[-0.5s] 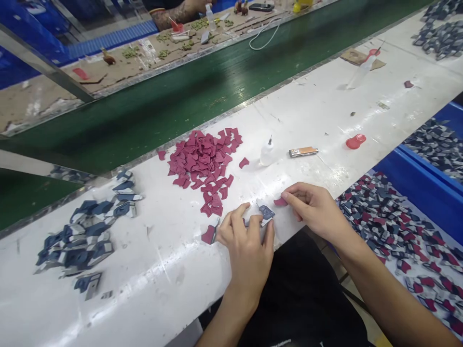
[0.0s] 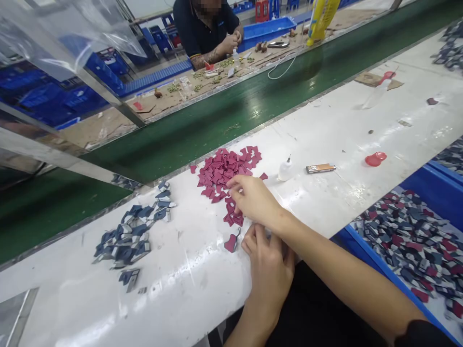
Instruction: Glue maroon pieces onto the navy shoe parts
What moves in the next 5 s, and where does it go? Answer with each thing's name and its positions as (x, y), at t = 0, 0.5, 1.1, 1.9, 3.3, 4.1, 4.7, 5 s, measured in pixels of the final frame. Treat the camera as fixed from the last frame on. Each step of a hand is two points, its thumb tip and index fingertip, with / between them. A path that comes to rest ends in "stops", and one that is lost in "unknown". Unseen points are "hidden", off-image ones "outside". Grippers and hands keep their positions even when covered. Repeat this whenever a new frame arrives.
maroon piece: (263, 176) (276, 192) (293, 212) (257, 209) (258, 201) stops
left hand: (282, 242)/(282, 228) (280, 235)/(282, 234) (281, 236)/(281, 236) (284, 239)/(280, 233) (281, 235)/(281, 231) (285, 234)/(283, 229) stops
right hand: (236, 190)/(228, 188) (284, 199)/(268, 192) (299, 218)/(294, 217) (256, 208)/(259, 213) (281, 217)/(285, 217) (284, 221)/(292, 218) (279, 221)/(290, 218) (277, 221)/(290, 219)

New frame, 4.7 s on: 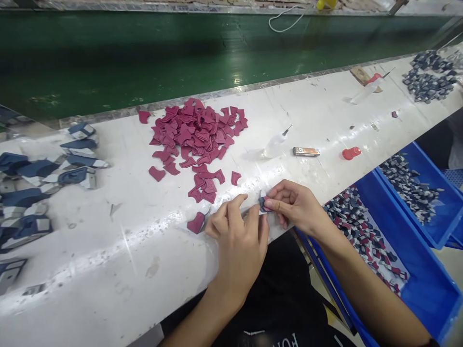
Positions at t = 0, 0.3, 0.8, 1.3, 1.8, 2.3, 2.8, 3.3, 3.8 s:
left hand: (260, 215)/(259, 213) (261, 215)/(259, 212) (257, 218)/(267, 213) (256, 223)/(265, 211) (262, 234)/(267, 212) (263, 241)/(269, 219) (266, 246)/(269, 222) (268, 245)/(268, 234) (272, 247)/(273, 241)
right hand: (261, 202)/(269, 200) (257, 203)/(268, 201) (253, 203)/(270, 204) (250, 199)/(269, 205) (249, 196)/(270, 204) (248, 198)/(270, 202) (251, 194)/(269, 203) (249, 203)/(271, 204) (249, 202)/(270, 205)

